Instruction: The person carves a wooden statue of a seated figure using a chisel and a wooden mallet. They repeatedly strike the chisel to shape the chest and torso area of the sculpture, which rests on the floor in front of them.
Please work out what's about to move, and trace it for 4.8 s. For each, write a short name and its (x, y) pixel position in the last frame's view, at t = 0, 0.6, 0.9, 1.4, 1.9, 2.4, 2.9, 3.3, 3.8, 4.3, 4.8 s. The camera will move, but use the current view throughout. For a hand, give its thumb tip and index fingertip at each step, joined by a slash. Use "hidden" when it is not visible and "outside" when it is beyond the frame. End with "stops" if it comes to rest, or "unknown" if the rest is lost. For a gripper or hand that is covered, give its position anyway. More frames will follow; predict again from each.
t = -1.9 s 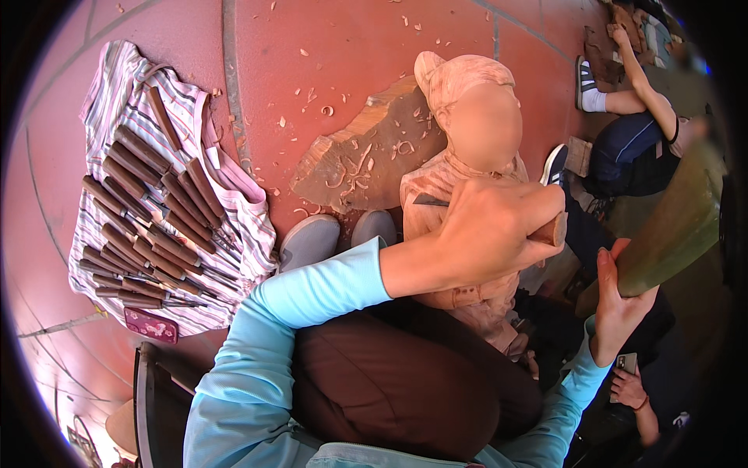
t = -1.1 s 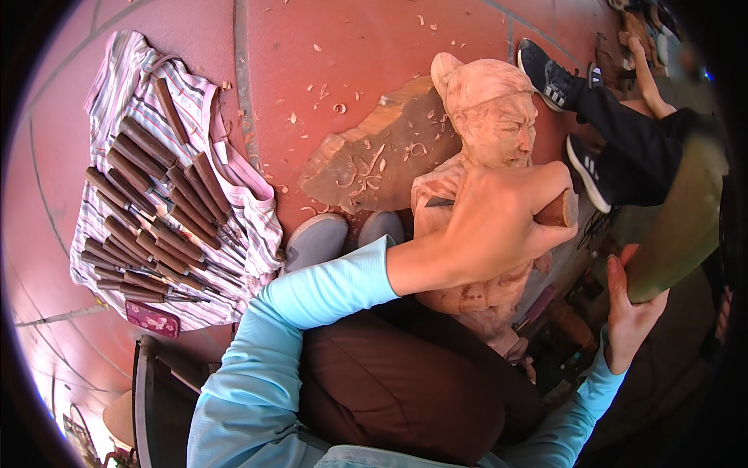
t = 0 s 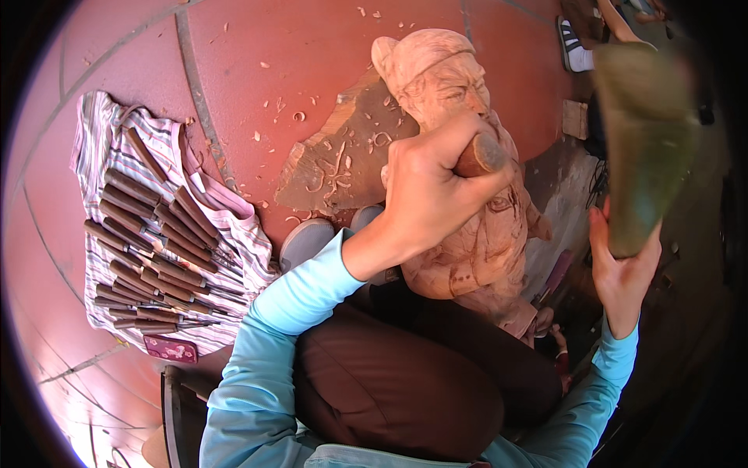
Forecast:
wooden-handled carving chisel: (450, 164) (399, 250) (349, 263) (450, 287) (454, 287) (441, 273) (452, 288) (460, 293) (457, 284) (451, 279) (447, 280)
long green mallet: (643, 158) (552, 213) (540, 238) (532, 272) (507, 346) (527, 343) (516, 353) (522, 362) (525, 339) (534, 346) (525, 354)
left hand: (502, 165)/(491, 140) (430, 248)/(431, 234) (385, 271)/(393, 258) (462, 338)/(463, 338) (475, 330)/(459, 333) (461, 314)/(458, 317) (462, 335)/(462, 333) (482, 331)/(465, 339) (467, 331)/(467, 329) (471, 321)/(464, 324) (460, 331)/(457, 328)
right hand: (601, 221)/(615, 164) (554, 255)/(577, 208) (527, 281)/(555, 240) (519, 293)/(545, 276) (521, 305)/(538, 318) (545, 300)/(549, 321) (530, 315)/(536, 332) (531, 315)/(540, 339) (541, 301)/(542, 316) (550, 298)/(548, 325) (543, 306)/(540, 335)

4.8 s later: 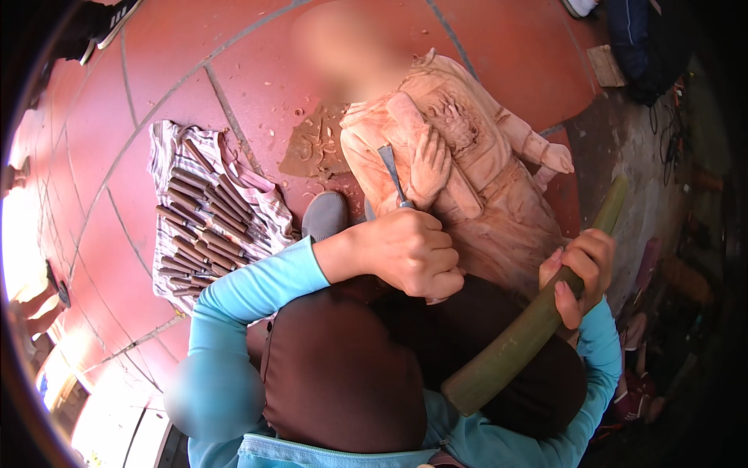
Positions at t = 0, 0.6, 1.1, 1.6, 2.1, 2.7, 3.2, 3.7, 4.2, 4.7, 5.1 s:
wooden-handled carving chisel: (407, 209) (402, 208) (405, 209) (402, 200) (398, 194) (413, 207) (409, 204) (404, 200) stops
long green mallet: (538, 318) (537, 304) (534, 323) (524, 282) (522, 268) (541, 315) (538, 312) (532, 311) (531, 305) (538, 308) (525, 276)
left hand: (442, 280)/(428, 270) (448, 269)/(421, 268) (445, 277)/(426, 270) (448, 259)/(425, 260) (447, 254)/(425, 255) (462, 262)/(444, 262) (449, 271)/(432, 261) (453, 253)/(427, 256) (460, 259)/(429, 262) (455, 259)/(435, 259) (447, 268)/(431, 256)
right hand: (564, 250)/(548, 280) (564, 247)/(542, 281) (560, 255)/(546, 285) (556, 249)/(538, 265) (559, 235)/(546, 256) (567, 242)/(565, 262) (567, 245)/(555, 266) (557, 252)/(550, 263) (568, 242)/(554, 265) stops

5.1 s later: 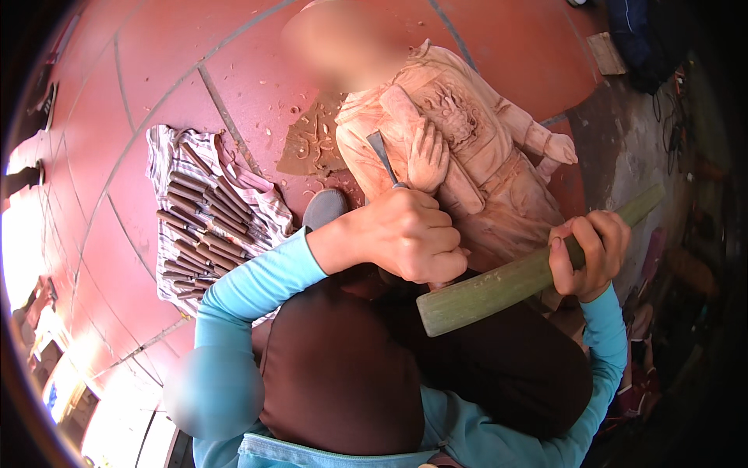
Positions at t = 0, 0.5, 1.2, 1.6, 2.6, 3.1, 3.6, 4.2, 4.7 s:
wooden-handled carving chisel: (402, 193) (398, 191) (398, 202) (404, 203) (406, 200) (393, 181) (404, 195) stops
long green mallet: (529, 274) (552, 307) (535, 307) (542, 322) (534, 303) (529, 287) (528, 282) (535, 297) (532, 297)
left hand: (449, 266)/(431, 255) (448, 249)/(434, 249) (457, 259)/(419, 265) (457, 265)/(430, 263) (459, 262)/(442, 260) (444, 241)/(423, 242) (452, 265)/(437, 257) stops
right hand: (576, 232)/(555, 259) (573, 236)/(564, 265) (571, 237)/(564, 260) (571, 244)/(571, 275) (565, 242)/(556, 257) (562, 235)/(555, 248) stops

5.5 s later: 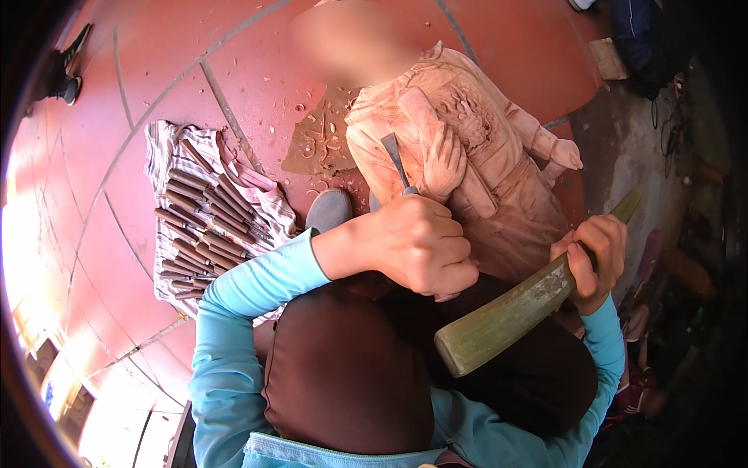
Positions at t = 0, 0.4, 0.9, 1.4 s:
wooden-handled carving chisel: (413, 199) (403, 176) (291, 102) (317, 102)
long green mallet: (535, 296) (540, 292) (592, 128) (572, 25)
left hand: (468, 263)/(437, 263) (460, 236)/(439, 235) (327, 56)/(320, 94) (383, 74)/(349, 111)
right hand: (570, 235)/(569, 250) (572, 228)/(569, 242) (570, 194)/(598, 126) (545, 139)/(578, 59)

